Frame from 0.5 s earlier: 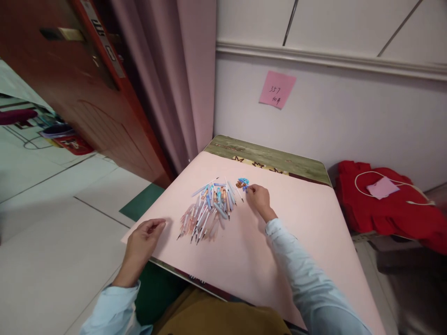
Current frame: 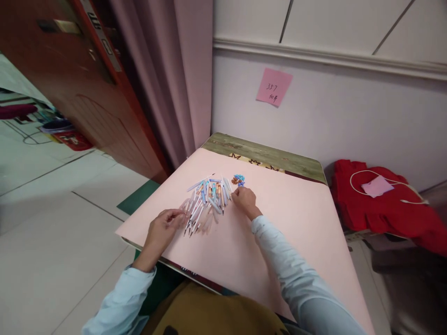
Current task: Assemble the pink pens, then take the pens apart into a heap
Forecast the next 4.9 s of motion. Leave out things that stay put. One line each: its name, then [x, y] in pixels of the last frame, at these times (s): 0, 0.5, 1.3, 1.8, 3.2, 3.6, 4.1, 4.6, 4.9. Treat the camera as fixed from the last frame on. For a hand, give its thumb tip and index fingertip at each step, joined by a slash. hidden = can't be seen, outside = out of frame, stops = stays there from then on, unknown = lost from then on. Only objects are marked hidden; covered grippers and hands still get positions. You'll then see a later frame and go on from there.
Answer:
left hand: [185, 215]/[184, 214] [191, 222]/[191, 220] [243, 233]/[246, 229] [248, 254]/[252, 249] [249, 269]/[256, 248] [251, 209]/[251, 211] [247, 211]/[245, 219] [252, 173]/[258, 201] [263, 151]/[267, 184]
right hand: [237, 195]/[236, 196] [249, 182]/[246, 179] [253, 211]/[250, 214] [265, 216]/[261, 215] [255, 219]/[261, 209] [266, 203]/[265, 206] [256, 209]/[253, 221] [281, 180]/[267, 203] [301, 158]/[283, 187]

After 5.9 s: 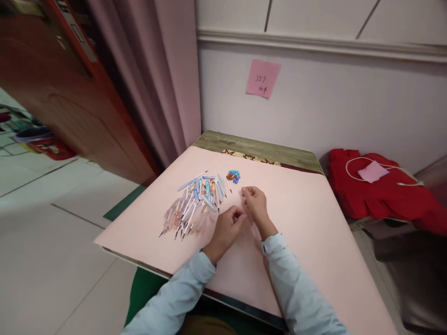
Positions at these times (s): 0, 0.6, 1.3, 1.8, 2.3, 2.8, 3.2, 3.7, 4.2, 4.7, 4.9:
lavender pen barrel: hidden hidden [227, 190] [228, 201] [230, 199] [234, 195] [239, 194] [244, 197] [229, 207] stops
left hand: [245, 214]/[243, 219] [201, 192]/[200, 194] [189, 193]/[186, 193] [205, 201]/[203, 195] [210, 198]/[207, 195] [216, 191]/[216, 187] [225, 184]/[224, 181] [232, 184]/[230, 183] [212, 185]/[212, 192] stops
right hand: [243, 188]/[244, 193] [221, 199]/[224, 203] [227, 197]/[229, 202] [232, 207]/[237, 211] [234, 205]/[237, 207] [237, 198]/[241, 204] [240, 195]/[244, 202] [243, 193]/[244, 201] [231, 207]/[230, 209] stops

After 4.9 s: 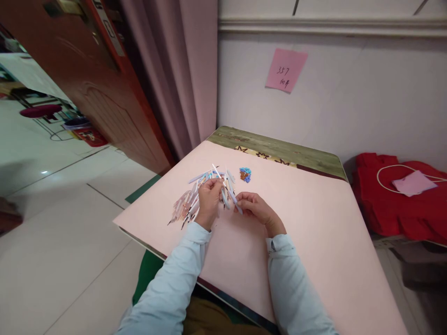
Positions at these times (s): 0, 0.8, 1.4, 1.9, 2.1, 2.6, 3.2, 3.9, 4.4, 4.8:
lavender pen barrel: [236, 203] [235, 196] [236, 197] [249, 193] [250, 200] [261, 195] [263, 197] stops
white pen refill: [219, 175] [229, 177] [230, 182] hidden hidden hidden hidden hidden hidden hidden
left hand: [223, 180]/[223, 186] [231, 183]/[229, 187] [225, 180]/[224, 176] [235, 183]/[232, 179] [250, 186]/[245, 182] [243, 188]/[238, 179] [199, 179]/[195, 180] [190, 177]/[188, 175] [194, 182]/[192, 178] [194, 182]/[193, 179]
right hand: [237, 205]/[236, 206] [237, 200]/[234, 198] [238, 201]/[234, 201] [250, 195]/[251, 197] [249, 199]/[249, 201] [260, 196]/[260, 198] [265, 194]/[267, 199] [274, 190]/[273, 195] stops

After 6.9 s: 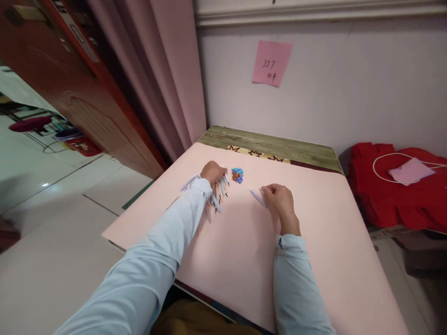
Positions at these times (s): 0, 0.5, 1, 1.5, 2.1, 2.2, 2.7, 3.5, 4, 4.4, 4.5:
left hand: [227, 171]/[222, 175] [221, 185]/[222, 182] [209, 180]/[213, 179] [212, 200]/[214, 199] [199, 198]/[200, 199] [203, 198]/[202, 200] [204, 197]/[203, 197] [207, 187]/[211, 183] [198, 170]/[196, 170] [209, 173]/[203, 172] [209, 173]/[203, 172]
right hand: [265, 188]/[265, 195] [261, 192]/[262, 197] [265, 192]/[265, 196] [223, 200]/[221, 196] [220, 205]/[224, 203] [223, 204]/[225, 204] [226, 208]/[230, 211] [241, 189]/[242, 194] [261, 182]/[262, 187] stops

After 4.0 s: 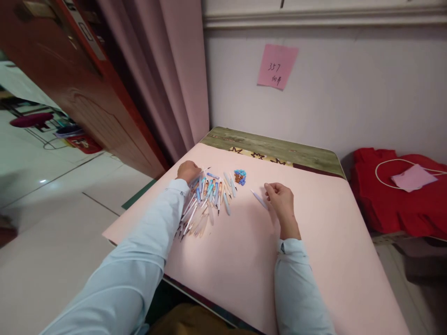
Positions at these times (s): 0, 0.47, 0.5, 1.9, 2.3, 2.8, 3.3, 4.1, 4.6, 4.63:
blue and lavender pen top section: hidden hidden hidden hidden [209, 167] [205, 168] [223, 187] [238, 191] [237, 187] [235, 189]
left hand: [201, 170]/[198, 170] [212, 173]/[205, 173] [211, 173]/[205, 173] [212, 178]/[214, 176] [209, 169]/[208, 169] [204, 169]/[203, 168] [222, 190]/[223, 191] [232, 195]/[229, 194] [221, 189]/[224, 191] [222, 190]/[227, 192]
right hand: [265, 184]/[265, 189] [262, 184]/[262, 189] [262, 184]/[262, 189] [265, 190]/[266, 199] [244, 187]/[243, 189] [240, 191]/[240, 193] [225, 187]/[225, 189] [240, 181]/[241, 184] [236, 183]/[236, 179] [235, 184]/[235, 179]

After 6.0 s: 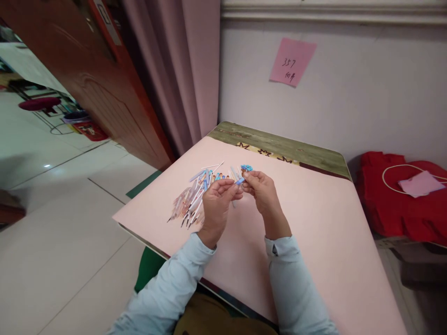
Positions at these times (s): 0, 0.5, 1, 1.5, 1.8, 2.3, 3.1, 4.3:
lavender pen barrel: [270, 197] [270, 197] [270, 197] [270, 197] [270, 197] [266, 194] [252, 186] [231, 189]
blue and lavender pen top section: [240, 181] [240, 183] [236, 183] [227, 188] [210, 180] [211, 183] [217, 184] [211, 182]
left hand: [239, 185]/[234, 183] [238, 185]/[236, 187] [231, 184]/[233, 181] [227, 184]/[228, 179] [210, 182]/[211, 177] [209, 183]/[207, 179] [217, 184]/[215, 179] [217, 182]/[211, 180]
right hand: [243, 173]/[249, 175] [244, 173]/[249, 173] [236, 183]/[236, 181] [227, 190]/[222, 186] [263, 178]/[265, 179] [269, 197]/[273, 199] [258, 193]/[258, 192] [245, 194]/[244, 196]

